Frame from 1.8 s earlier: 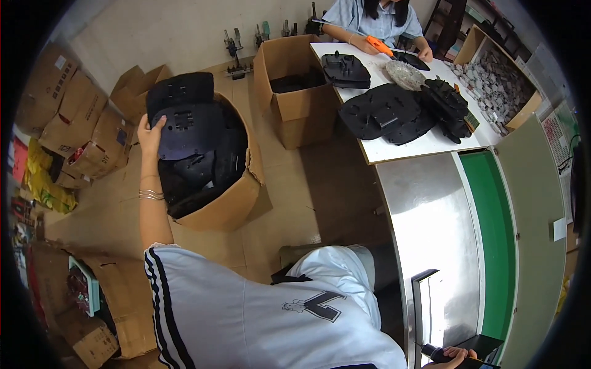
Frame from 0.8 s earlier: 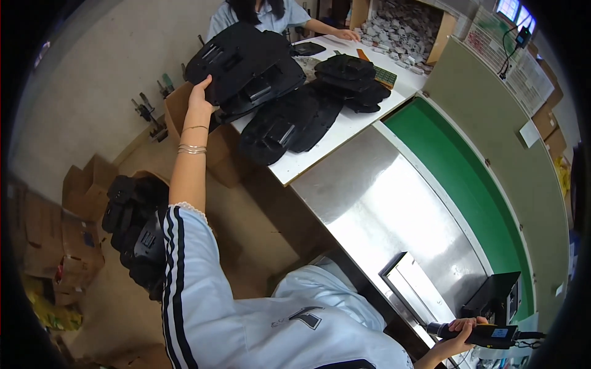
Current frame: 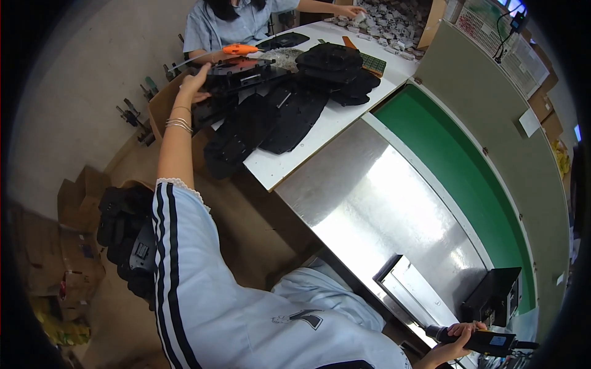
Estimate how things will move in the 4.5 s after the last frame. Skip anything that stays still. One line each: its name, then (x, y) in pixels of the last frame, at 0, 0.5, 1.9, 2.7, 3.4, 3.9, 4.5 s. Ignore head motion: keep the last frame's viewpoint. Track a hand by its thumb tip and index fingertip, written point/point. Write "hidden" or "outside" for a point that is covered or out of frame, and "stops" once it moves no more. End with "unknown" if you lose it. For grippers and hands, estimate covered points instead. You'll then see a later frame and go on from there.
black plastic plate: (235, 140) (235, 140) (235, 140) (235, 140) (236, 233) (241, 223) (188, 169)
black electric screwdriver: (478, 340) (483, 341) (486, 336) (493, 334) hidden hidden (485, 336)
left hand: (206, 67)/(201, 77) (236, 146)/(251, 137) (250, 221)/(259, 218) (252, 246)/(257, 246) (272, 266)/(273, 274) (264, 260)/(264, 261) (179, 220)/(164, 215)
right hand: (471, 323)/(480, 320) (475, 324)/(483, 320) (479, 318)/(486, 317) (488, 319)/(493, 316) (502, 234)/(507, 237) (528, 252)/(528, 255) (479, 324)/(488, 318)

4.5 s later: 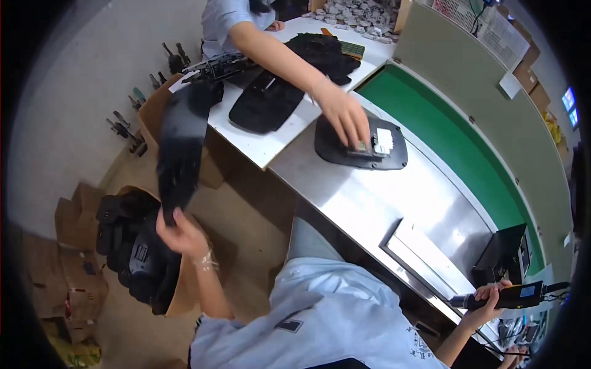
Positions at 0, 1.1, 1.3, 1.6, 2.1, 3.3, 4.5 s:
black plastic plate: (183, 148) (349, 30) (349, 36) (349, 40) (359, 41) stops
black plate with white module and circuit board: (361, 143) (361, 143) (361, 143) (361, 143) (361, 143) (453, 235) (449, 238)
black electric screwdriver: (503, 297) (504, 308) (501, 310) (490, 317) (500, 320) (543, 287) (528, 238)
left hand: (175, 210)/(160, 206) (311, 38)/(330, 33) (359, 28)/(362, 28) (367, 40)/(365, 39) (397, 91)/(402, 83) (451, 249)/(461, 244) (451, 254)/(460, 248)
right hand: (495, 285)/(503, 279) (492, 292)/(501, 294) (491, 294)/(498, 297) (488, 304)/(496, 306) (492, 303)/(502, 300) (537, 276)/(542, 274) (512, 227)/(520, 224)

